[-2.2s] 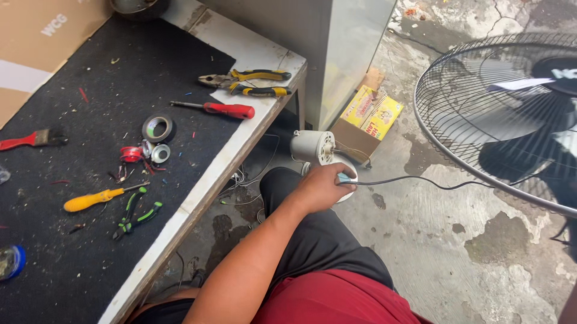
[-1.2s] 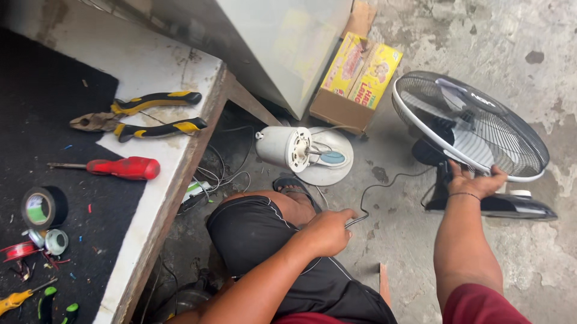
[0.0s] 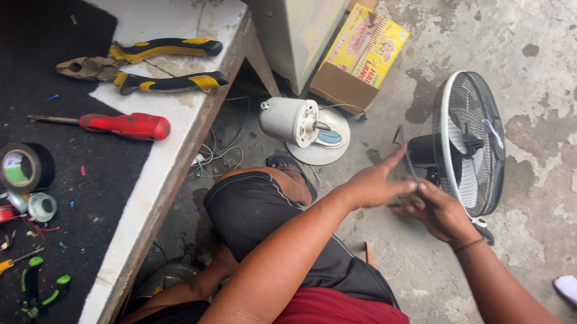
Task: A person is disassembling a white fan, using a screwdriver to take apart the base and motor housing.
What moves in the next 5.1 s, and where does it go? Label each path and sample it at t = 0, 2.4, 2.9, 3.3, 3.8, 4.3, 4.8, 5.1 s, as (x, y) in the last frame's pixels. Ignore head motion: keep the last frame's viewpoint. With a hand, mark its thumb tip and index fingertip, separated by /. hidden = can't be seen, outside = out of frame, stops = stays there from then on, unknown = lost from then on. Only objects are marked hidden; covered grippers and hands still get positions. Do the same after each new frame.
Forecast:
white fan body with motor and neck: (296, 122) hidden outside outside outside outside outside outside
round white fan base: (323, 138) hidden hidden hidden outside outside outside outside
red wire spool: (6, 213) (6, 213) (6, 213) (6, 213) (6, 213) outside (5, 173) (19, 149)
left hand: (418, 184)/(406, 146) outside outside outside outside outside outside outside

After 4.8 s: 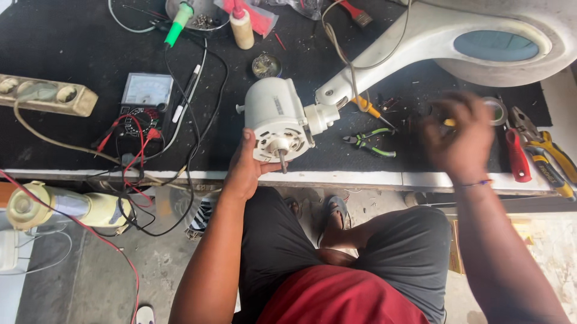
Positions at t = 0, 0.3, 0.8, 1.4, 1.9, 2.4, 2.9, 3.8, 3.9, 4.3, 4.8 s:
white fan body with motor and neck: (332, 95) (330, 93) (331, 90) (340, 83) (379, 83) (394, 96) (395, 106) (394, 113) (397, 114) (399, 112) (373, 121)
round white fan base: (500, 38) (505, 32) (515, 16) outside outside (555, 212) (487, 221) (476, 233) (481, 232) (477, 235) (446, 248)
red wire spool: (448, 111) (465, 113) stops
left hand: (247, 135)/(267, 126) (245, 133)/(265, 126) (246, 134)/(266, 123) (242, 94)/(259, 92) (326, 78)/(293, 51) (346, 83)/(327, 62) (443, 177)/(477, 214) (470, 192)/(462, 197) (483, 194)/(468, 197) (474, 200)/(454, 197) (429, 207)/(424, 198)
right hand: (429, 125)/(429, 109) (365, 141)/(364, 129) (551, 65)/outside outside outside (472, 284)/(557, 260) outside/(465, 293) (497, 222)/(496, 213) (495, 225)/(495, 216) (491, 230)/(504, 215) (465, 229)/(482, 211)

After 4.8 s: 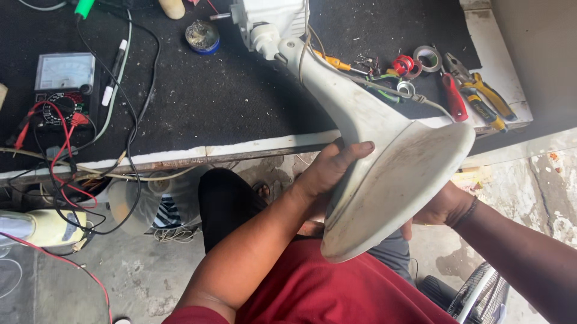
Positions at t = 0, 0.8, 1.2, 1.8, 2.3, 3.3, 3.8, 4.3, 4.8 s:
white fan body with motor and neck: (311, 72) (321, 59) (324, 52) (339, 51) (348, 48) (349, 47) (353, 51) (349, 49) (348, 48)
round white fan base: (397, 189) (411, 175) (424, 162) (426, 150) (426, 149) (424, 148) (433, 152) (430, 153) (433, 149)
left hand: (373, 148)/(371, 145) (389, 137)/(385, 139) (411, 111)/(398, 132) (405, 108)/(409, 131) (414, 104)/(409, 134) (416, 101)/(407, 135) (422, 101)/(409, 136) (420, 107)/(405, 135) (415, 104)/(406, 137)
right hand: (412, 170)/(426, 152) (413, 172)/(445, 140) (412, 175)/(450, 137) (432, 150)/(459, 130) (437, 157)/(458, 127) (433, 154)/(449, 128) (422, 171)/(452, 133) (434, 154)/(454, 131) (428, 159)/(451, 135)

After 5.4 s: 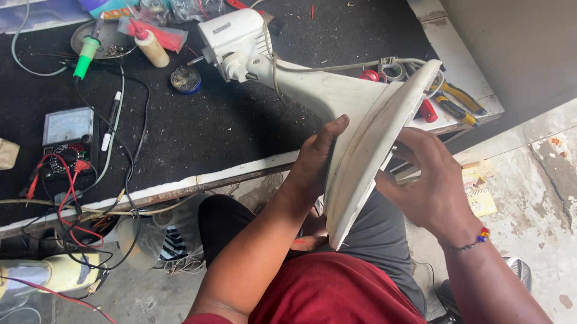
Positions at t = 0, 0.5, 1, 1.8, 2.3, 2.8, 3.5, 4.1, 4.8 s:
left hand: (355, 119)/(359, 146) (346, 130)/(361, 144) (346, 127)/(363, 143) (349, 129)/(364, 144) (348, 123)/(364, 143) (345, 123)/(363, 137) stops
right hand: (369, 177)/(396, 136) (381, 180)/(388, 150) (386, 173)/(402, 146) (386, 177)/(395, 160) (384, 173)/(406, 137) (385, 178)/(402, 139) (383, 178)/(406, 141) (392, 183)/(409, 140) (388, 182)/(407, 145)

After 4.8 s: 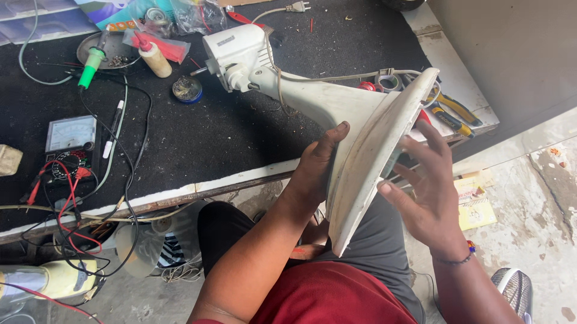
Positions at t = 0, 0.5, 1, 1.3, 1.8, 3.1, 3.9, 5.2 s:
white fan body with motor and neck: (290, 90) (289, 91) (291, 91) (296, 95) (297, 99) (264, 116) (251, 121) (256, 111)
round white fan base: (379, 160) (379, 161) (382, 160) (387, 164) (392, 172) (334, 208) (321, 212) (358, 213)
grey-green locking ring nut: (392, 162) (402, 163) (436, 216) (385, 248) hidden (395, 187) hidden hidden
left hand: (345, 130)/(364, 146) (347, 131)/(366, 143) (349, 133)/(367, 142) (357, 139)/(365, 152) (370, 149)/(371, 155) (325, 151)/(320, 175) (326, 164)/(326, 145) (333, 139)/(312, 149)
right hand: (384, 191)/(403, 155) (381, 186)/(408, 144) (437, 206)/(434, 193) (352, 281)/(366, 243) (352, 249)/(362, 254) (378, 174)/(372, 155) (363, 174)/(362, 173) (402, 177)/(386, 162)

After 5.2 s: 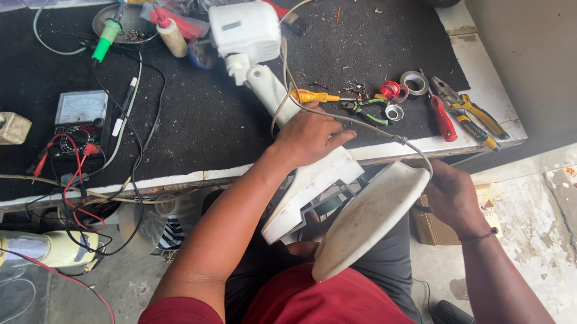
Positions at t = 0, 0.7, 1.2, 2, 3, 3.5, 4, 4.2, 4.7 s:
white fan body with motor and neck: (275, 101) (283, 104) (280, 101) (280, 101) (282, 94) (292, 102) (290, 88) (282, 82) (249, 95)
round white fan base: (370, 218) (362, 208) (364, 211) (364, 207) (473, 172) (460, 168) (448, 164) (444, 163) (407, 73)
grey-green locking ring nut: hidden (414, 187) (441, 143) (473, 177) hidden hidden hidden hidden hidden
left hand: (355, 139)/(330, 147) (391, 217)/(393, 152) (380, 218)/(389, 160) (366, 201)/(385, 153) (346, 138)/(338, 119) (325, 226)/(321, 159) (300, 202)/(295, 138) (268, 183)/(268, 117) (224, 199)/(211, 127)
right hand: (421, 185)/(406, 168) (400, 158)/(397, 155) (387, 132)/(380, 107) (451, 145)/(444, 145) (509, 244)/(530, 236) unknown

